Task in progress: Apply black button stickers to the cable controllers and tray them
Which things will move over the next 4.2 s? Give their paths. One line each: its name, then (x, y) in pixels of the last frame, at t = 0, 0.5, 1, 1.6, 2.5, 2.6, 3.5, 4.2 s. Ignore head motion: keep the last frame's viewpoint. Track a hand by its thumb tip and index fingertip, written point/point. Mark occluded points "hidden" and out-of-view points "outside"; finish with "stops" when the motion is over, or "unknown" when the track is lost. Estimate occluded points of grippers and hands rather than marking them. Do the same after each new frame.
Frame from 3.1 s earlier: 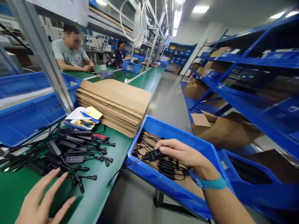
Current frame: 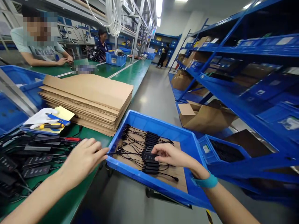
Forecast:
black cable controller: (150, 157) (152, 179) stops
left hand: (107, 156)/(109, 151) (134, 165)/(124, 169) (134, 172)/(123, 172) stops
right hand: (155, 159)/(153, 157) (160, 183)/(157, 180) (174, 177)/(167, 176) (174, 182)/(168, 183) (172, 173)/(166, 173) (172, 174)/(166, 174) (167, 163)/(161, 162) (166, 161)/(159, 155)

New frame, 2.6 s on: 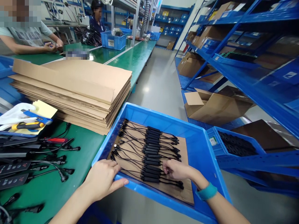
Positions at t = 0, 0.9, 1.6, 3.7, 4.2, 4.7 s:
brown cardboard sheet: (76, 77) (76, 77) (76, 77) (75, 79) (153, 3) (166, 146)
left hand: (128, 181)/(116, 176) (129, 181)/(116, 177) (128, 181)/(116, 176) (127, 166)/(122, 168) (130, 180)/(118, 171) (128, 183)/(116, 176)
right hand: (174, 175)/(167, 175) (169, 162)/(162, 160) (168, 159)/(161, 152) (83, 99)/(83, 95) unknown

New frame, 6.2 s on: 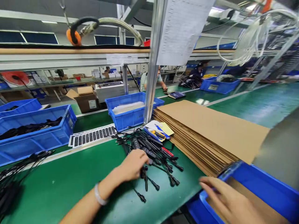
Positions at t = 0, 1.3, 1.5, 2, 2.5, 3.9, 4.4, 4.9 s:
bundle of black cable controllers: (139, 161) (122, 178) (123, 178) (125, 178) (126, 179) (138, 169) outside outside
left hand: (143, 171)/(151, 167) (115, 183)/(122, 177) (115, 183)/(123, 166) (117, 187)/(125, 167) (118, 189)/(125, 169) (117, 185)/(121, 184) (199, 181)/(198, 180) outside
right hand: (185, 180)/(182, 178) (133, 168)/(130, 168) (128, 165)/(126, 167) (129, 159)/(128, 160) (136, 162)/(133, 162) (141, 156)/(128, 159) outside/(253, 219) outside

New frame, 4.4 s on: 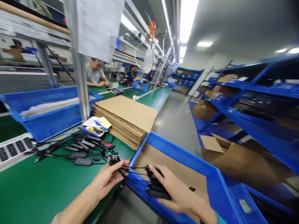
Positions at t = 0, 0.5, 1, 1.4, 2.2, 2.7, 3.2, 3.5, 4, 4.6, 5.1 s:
bundle of black cable controllers: (158, 184) (172, 163) hidden hidden hidden hidden hidden hidden hidden (172, 160) (172, 160)
bundle of black cable controllers: hidden hidden (83, 163) (62, 187) (60, 189) (60, 195) (60, 196) (62, 196) (58, 204) (69, 201) (167, 172)
left hand: (124, 161)/(124, 160) (140, 191)/(142, 188) (86, 173)/(88, 160) (58, 192)/(63, 182) (54, 203)/(58, 189) (54, 209)/(66, 184) (59, 214)/(65, 180) (58, 216)/(64, 188) outside/(49, 185) outside/(57, 200) (131, 176)/(134, 171)
right hand: (162, 200)/(150, 167) (172, 168)/(171, 155) (127, 151)/(125, 152) (78, 166)/(68, 165) (73, 181)/(63, 186) (77, 167)/(74, 165) (78, 166)/(78, 164) (75, 176)/(65, 176) (60, 215)/(57, 184) (76, 177)/(53, 220) (166, 182)/(161, 157)

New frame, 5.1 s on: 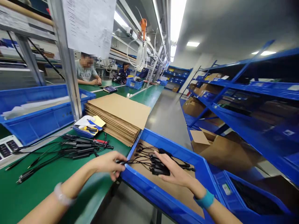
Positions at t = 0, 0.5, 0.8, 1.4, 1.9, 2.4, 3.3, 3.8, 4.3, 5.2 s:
bundle of black cable controllers: (159, 166) (162, 169) (163, 170) (163, 171) (163, 168) hidden hidden hidden hidden hidden
bundle of black cable controllers: hidden hidden hidden hidden hidden (73, 173) (46, 206) (37, 211) (42, 208) (42, 210)
left hand: (125, 172)/(128, 167) (127, 177)/(130, 171) (112, 186)/(115, 182) (107, 185)/(110, 181) (90, 173)/(97, 168) (63, 180)/(67, 168) (39, 215)/(39, 201) outside/(31, 207) outside/(37, 194) outside/(39, 195)
right hand: (159, 175)/(153, 152) (161, 175)/(159, 162) (172, 163)/(169, 164) (171, 165)/(168, 163) (156, 167)/(157, 160) (85, 162)/(83, 158) (57, 195)/(50, 201) (53, 194)/(43, 198) (61, 185)/(45, 191) (56, 183)/(48, 190)

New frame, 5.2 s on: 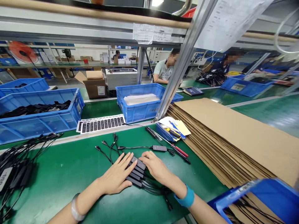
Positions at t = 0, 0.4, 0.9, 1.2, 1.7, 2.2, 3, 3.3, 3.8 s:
bundle of black cable controllers: (136, 172) (137, 173) (138, 171) (137, 172) (138, 170) (135, 173) (154, 169) (218, 205) outside
left hand: (133, 184)/(138, 161) (133, 185)/(139, 163) (136, 187)/(141, 160) (135, 187)/(140, 160) (135, 185)/(136, 157) (135, 193)/(135, 161) (137, 163)/(149, 177) (156, 145)/(164, 150) outside/(275, 222)
right hand: (144, 160)/(138, 160) (155, 153)/(149, 148) (145, 149)/(140, 144) (150, 141)/(144, 138) (137, 188)/(137, 152) (135, 192)/(135, 155) (162, 157)/(146, 172) (239, 205)/(205, 203) outside

